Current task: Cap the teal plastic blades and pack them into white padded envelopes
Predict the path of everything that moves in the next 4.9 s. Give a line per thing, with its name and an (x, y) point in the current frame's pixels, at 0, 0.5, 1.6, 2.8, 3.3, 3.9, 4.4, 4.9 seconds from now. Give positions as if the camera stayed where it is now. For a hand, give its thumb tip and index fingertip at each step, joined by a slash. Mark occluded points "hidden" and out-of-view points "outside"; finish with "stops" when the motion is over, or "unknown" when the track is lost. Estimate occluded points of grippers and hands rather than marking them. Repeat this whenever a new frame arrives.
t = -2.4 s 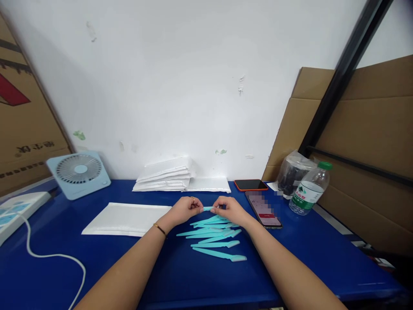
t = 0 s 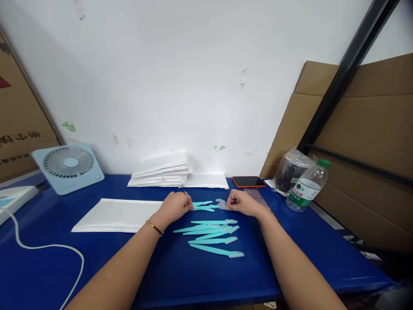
teal plastic blade: (217, 233) (217, 233) (217, 233) (217, 233) (217, 233) (217, 233) (213, 226) (205, 217)
teal plastic blade: hidden hidden (205, 229) (205, 229) (209, 227) (202, 219) hidden hidden
teal plastic blade: hidden hidden (199, 228) (206, 217) (203, 212) hidden hidden hidden
left hand: (193, 207)/(190, 209) (201, 220)/(197, 219) (196, 221)/(191, 217) (198, 216)/(195, 219) (200, 228)/(198, 224) (199, 217)/(195, 213) (199, 225)/(196, 225) (208, 237)/(204, 235)
right hand: (226, 208)/(228, 207) (228, 221)/(230, 217) (225, 207)/(227, 206) (224, 215)/(225, 215) (226, 215)/(226, 214) (231, 209)/(231, 208) (234, 228)/(234, 223) (231, 219)/(231, 217)

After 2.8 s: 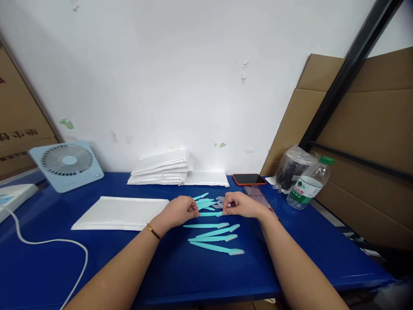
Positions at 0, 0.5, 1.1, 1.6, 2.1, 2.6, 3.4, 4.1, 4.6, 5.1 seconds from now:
teal plastic blade: (217, 249) (217, 249) (217, 249) (217, 249) (217, 249) (217, 249) (212, 221) (211, 233) stops
teal plastic blade: (214, 239) (214, 239) (214, 239) (214, 239) (214, 233) (203, 217) hidden hidden hidden hidden
teal plastic blade: (218, 232) (218, 232) (218, 232) (213, 223) (205, 215) hidden hidden hidden hidden hidden
teal plastic blade: (206, 226) (209, 225) (202, 217) hidden hidden hidden hidden hidden hidden hidden
left hand: (198, 214)/(195, 217) (200, 225)/(198, 222) (199, 215)/(195, 211) (199, 223)/(196, 223) (208, 235)/(204, 233) (200, 216)/(196, 213) (209, 226)/(206, 201) (208, 215)/(200, 198) unknown
right hand: (224, 213)/(225, 213) (226, 213)/(227, 212) (231, 207)/(231, 205) (235, 226)/(234, 221) (231, 217)/(231, 215) (230, 202)/(231, 203) (231, 206)/(232, 207) (224, 197)/(221, 198) stops

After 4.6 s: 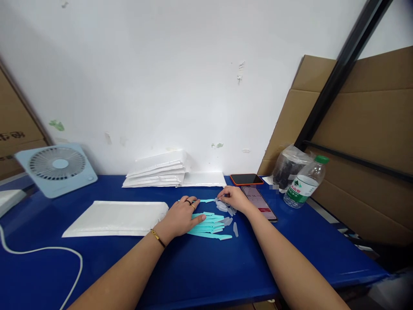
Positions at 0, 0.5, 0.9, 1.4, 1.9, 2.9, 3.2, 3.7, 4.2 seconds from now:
teal plastic blade: hidden hidden hidden hidden (203, 214) (202, 204) (203, 200) hidden hidden
teal plastic blade: hidden hidden hidden hidden hidden hidden (205, 218) (201, 204) (201, 203)
right hand: (220, 198)/(218, 198) (220, 197)/(219, 197) (222, 201)/(223, 202) (222, 197)/(223, 198) (225, 191)/(225, 192) (214, 204)/(212, 200) (220, 198)/(218, 196) (223, 203)/(221, 204) (224, 201)/(222, 202)

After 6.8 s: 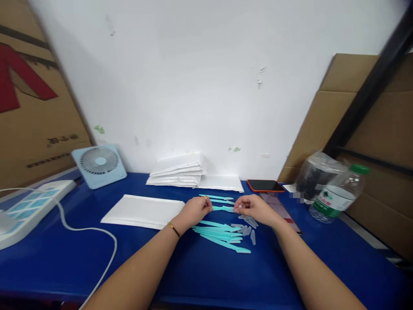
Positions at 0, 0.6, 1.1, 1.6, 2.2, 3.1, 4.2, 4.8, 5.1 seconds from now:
left hand: (212, 208)/(210, 210) (212, 207)/(210, 208) (216, 211)/(215, 207) (214, 210)/(213, 211) (216, 207)/(216, 208) (215, 214)/(213, 218) (214, 219)/(213, 223) (214, 218)/(213, 221) (217, 221)/(215, 219)
right hand: (236, 211)/(237, 211) (237, 209)/(238, 209) (244, 212)/(243, 209) (239, 208)/(240, 210) (232, 208)/(230, 209) (242, 219)/(240, 219) (243, 225)/(243, 223) (237, 223)/(237, 221) (248, 222)/(247, 220)

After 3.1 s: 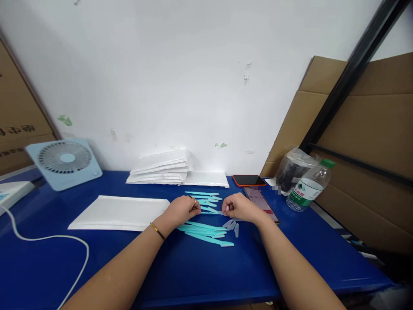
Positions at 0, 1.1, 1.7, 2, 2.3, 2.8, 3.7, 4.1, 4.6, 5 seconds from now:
left hand: (201, 211)/(198, 215) (200, 216)/(199, 220) (199, 215)/(198, 218) (202, 218)/(200, 216) (199, 218)/(198, 219) (203, 215)/(203, 215) (197, 216)/(197, 217) (191, 216)/(194, 220) (194, 215)/(196, 218) (200, 216)/(200, 216)
right hand: (227, 215)/(225, 214) (227, 220)/(227, 218) (222, 218)/(222, 217) (233, 217)/(232, 215) (232, 218)/(230, 217) (221, 217)/(220, 213) (233, 220)/(233, 219) (231, 220)/(230, 219) (222, 219)/(221, 219) (236, 219)/(233, 215)

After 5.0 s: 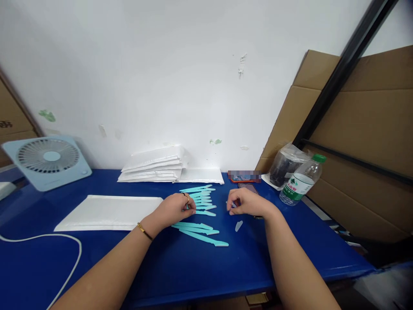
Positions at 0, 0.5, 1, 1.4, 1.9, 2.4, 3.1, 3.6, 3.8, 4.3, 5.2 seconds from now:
teal plastic blade: (205, 239) (205, 239) (205, 239) (205, 239) (205, 239) (205, 239) (205, 239) (203, 209) (202, 208) (201, 201) hidden
teal plastic blade: (199, 231) (199, 231) (199, 231) (199, 231) (199, 231) (199, 208) hidden hidden hidden hidden hidden
teal plastic blade: (196, 225) (199, 218) (200, 194) (202, 197) hidden hidden hidden hidden hidden hidden hidden
clear plastic blade cap: (239, 226) (222, 220) hidden hidden hidden hidden hidden hidden hidden hidden hidden
clear plastic blade cap: hidden hidden (234, 210) (234, 210) (234, 210) (234, 210) (233, 210) (223, 203) (222, 201) (213, 199) hidden
clear plastic blade cap: hidden hidden (232, 204) (232, 204) (231, 204) (216, 205) hidden hidden hidden hidden hidden
left hand: (194, 214)/(194, 213) (193, 217)/(191, 218) (194, 198)/(194, 197) (195, 199)/(195, 199) (197, 215)/(198, 212) (192, 204)/(193, 208) (200, 222)/(202, 214) (197, 209)/(197, 213) (196, 205)/(195, 210) (195, 199)/(192, 207) (197, 210)/(194, 194)
right hand: (230, 215)/(227, 212) (227, 221)/(224, 219) (223, 188)/(224, 187) (214, 194)/(215, 193) (232, 201)/(232, 201) (223, 204)/(220, 204) (229, 206)/(229, 203) (224, 205)/(224, 204) (223, 202)/(223, 202) (220, 200)/(215, 202) (202, 210)/(197, 195)

